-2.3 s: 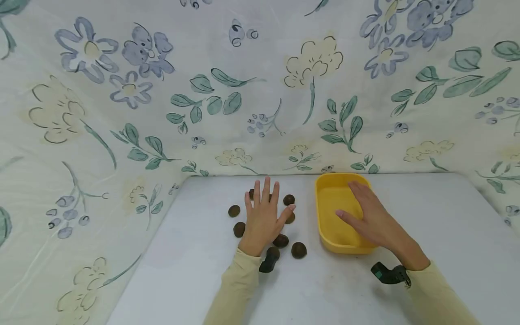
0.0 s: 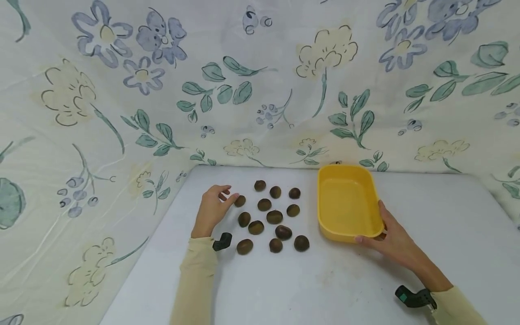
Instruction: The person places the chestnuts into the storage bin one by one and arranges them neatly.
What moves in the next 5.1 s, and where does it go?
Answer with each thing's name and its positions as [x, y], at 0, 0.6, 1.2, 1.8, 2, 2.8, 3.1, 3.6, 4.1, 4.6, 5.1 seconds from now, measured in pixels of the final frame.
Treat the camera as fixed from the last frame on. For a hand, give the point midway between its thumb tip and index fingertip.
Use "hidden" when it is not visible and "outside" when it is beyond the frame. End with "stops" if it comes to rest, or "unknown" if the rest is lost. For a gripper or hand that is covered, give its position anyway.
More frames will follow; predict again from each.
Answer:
brown chestnut: [240, 200] [240, 200] [240, 200] [239, 199] [240, 200] [239, 199] [242, 194] [262, 190] [286, 181] [302, 175] [325, 168]
left hand: [223, 191] [226, 199] [227, 201] [227, 200] [227, 200] [226, 199] [229, 195] [249, 190] [272, 182] [288, 175] [310, 168]

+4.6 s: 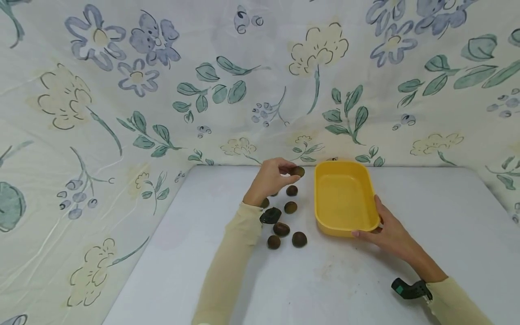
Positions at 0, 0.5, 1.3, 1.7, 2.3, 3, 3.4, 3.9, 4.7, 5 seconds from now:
brown chestnut: [297, 172] [320, 164] [332, 178] [333, 181] [333, 179] [351, 178] [353, 183] stops
left hand: [284, 172] [306, 165] [318, 181] [317, 183] [318, 182] [333, 180] [336, 184] [336, 186] [326, 167] [299, 167]

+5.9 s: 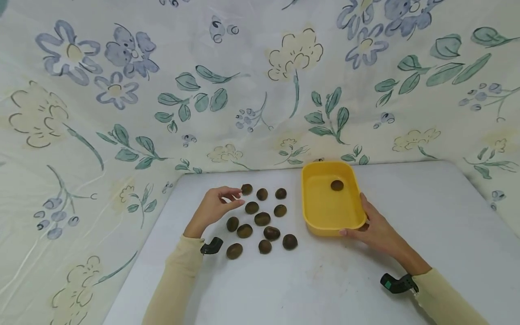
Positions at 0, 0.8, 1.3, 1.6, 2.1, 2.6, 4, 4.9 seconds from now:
brown chestnut: [232, 224] [232, 224] [233, 222] [233, 222] [231, 213] [251, 198] [321, 178] [344, 184]
left hand: [230, 197] [218, 222] [222, 222] [222, 222] [221, 213] [238, 199] [309, 179] [330, 184]

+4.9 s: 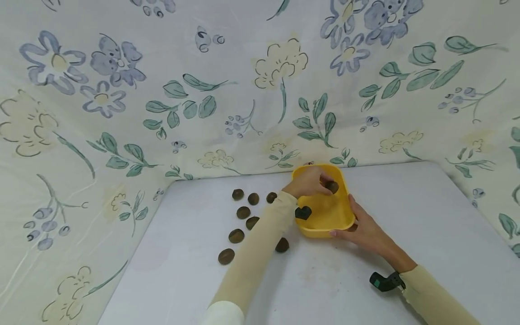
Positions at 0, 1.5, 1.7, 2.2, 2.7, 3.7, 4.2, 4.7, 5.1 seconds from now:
brown chestnut: [331, 187] [331, 200] stops
left hand: [319, 188] [318, 201] [318, 202] [310, 188] [273, 179] [224, 203] [226, 210] [230, 211] [231, 212]

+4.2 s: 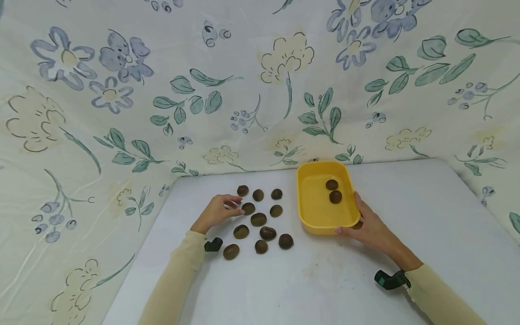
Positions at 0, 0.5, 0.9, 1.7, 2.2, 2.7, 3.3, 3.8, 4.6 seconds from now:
brown chestnut: [248, 209] [248, 208] [248, 208] [250, 201] [261, 194] [281, 185] [306, 180] [326, 182] [338, 197]
left hand: [231, 206] [235, 207] [236, 208] [237, 201] [249, 194] [268, 186] [292, 180] [312, 182] [324, 198]

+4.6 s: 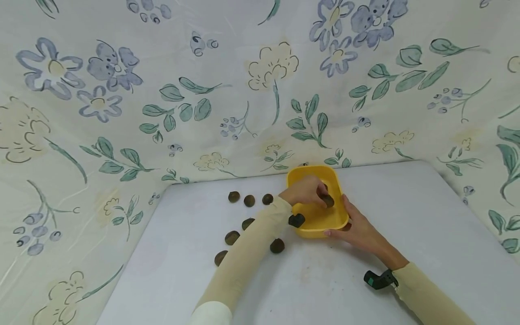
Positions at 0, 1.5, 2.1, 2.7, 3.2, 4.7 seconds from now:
brown chestnut: [327, 200] [330, 210] stops
left hand: [314, 201] [316, 210] [308, 199] [262, 196] [231, 210] [220, 235]

